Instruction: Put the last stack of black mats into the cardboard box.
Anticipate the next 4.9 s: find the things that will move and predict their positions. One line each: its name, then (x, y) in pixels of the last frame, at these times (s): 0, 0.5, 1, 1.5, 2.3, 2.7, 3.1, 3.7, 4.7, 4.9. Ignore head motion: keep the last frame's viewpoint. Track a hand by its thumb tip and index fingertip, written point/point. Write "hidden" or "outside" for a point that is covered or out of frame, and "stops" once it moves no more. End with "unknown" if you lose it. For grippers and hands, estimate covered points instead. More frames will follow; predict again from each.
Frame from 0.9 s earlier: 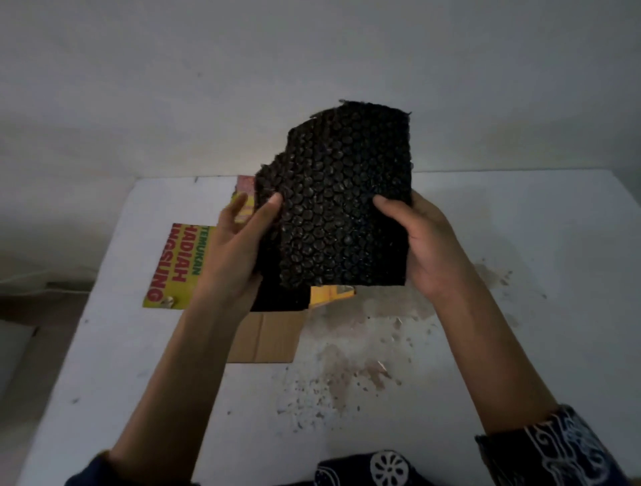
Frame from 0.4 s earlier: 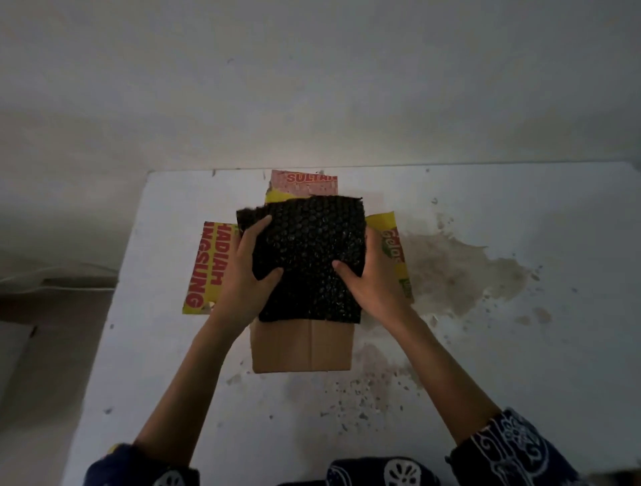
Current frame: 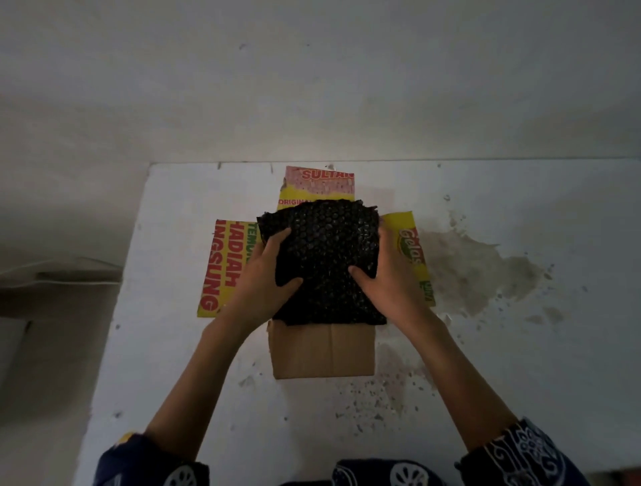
stack of black bubble-wrap mats: (324, 262) (324, 264) (320, 260) (318, 268) (339, 266) (333, 269) (335, 270) (335, 270) (332, 270) (331, 273)
cardboard box with yellow printed inner flaps: (322, 276) (322, 276) (322, 276) (322, 276) (339, 273) (333, 272) stops
left hand: (305, 276)/(290, 224) (301, 275)/(287, 218) (316, 303)/(311, 230) (309, 301)/(314, 246) (309, 222)/(327, 207) (308, 237)/(301, 210) (320, 320)/(281, 237) (320, 326)/(282, 238) (387, 291)/(372, 240) (381, 296)/(364, 247)
right hand: (347, 261)/(379, 214) (349, 256)/(373, 231) (320, 295)/(325, 235) (320, 302)/(318, 250) (324, 297)/(321, 281) (297, 306)/(288, 249) (291, 299)/(284, 250) (290, 313)/(283, 250) (390, 262)/(392, 236) (387, 262)/(389, 236)

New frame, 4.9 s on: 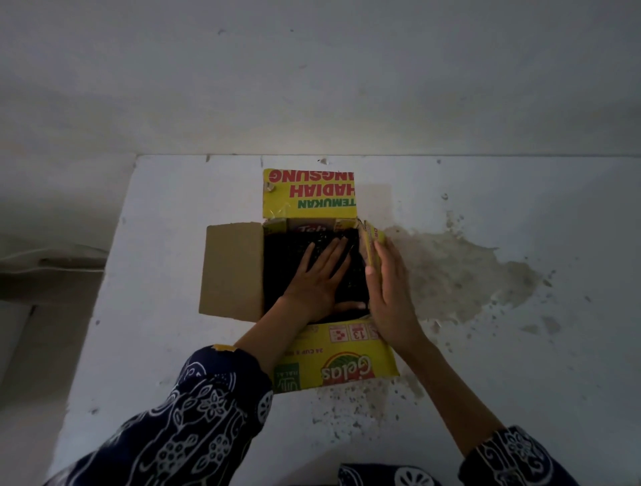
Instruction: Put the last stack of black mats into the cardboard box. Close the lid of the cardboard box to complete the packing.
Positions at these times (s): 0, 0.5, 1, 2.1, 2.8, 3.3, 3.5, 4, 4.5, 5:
cardboard box with yellow printed inner flaps: (316, 272) (312, 271) (315, 271) (312, 275) (315, 276) (315, 276) (316, 274) (313, 273) (323, 221) (318, 189)
left hand: (365, 301)/(351, 248) (335, 295)/(336, 235) (318, 309)/(307, 240) (261, 303)/(283, 276) (296, 278)/(252, 221) (306, 264)/(240, 191) (295, 268)/(275, 227) (298, 279)/(268, 234) (309, 222)/(281, 177) (312, 185)/(283, 149)
right hand: (370, 267)/(376, 238) (342, 276)/(349, 237) (344, 303)/(347, 253) (385, 293)/(356, 272) (349, 269)/(369, 228) (331, 260)/(373, 190) (340, 252)/(342, 227) (335, 269)/(348, 229) (346, 214)/(358, 182) (340, 177)/(362, 146)

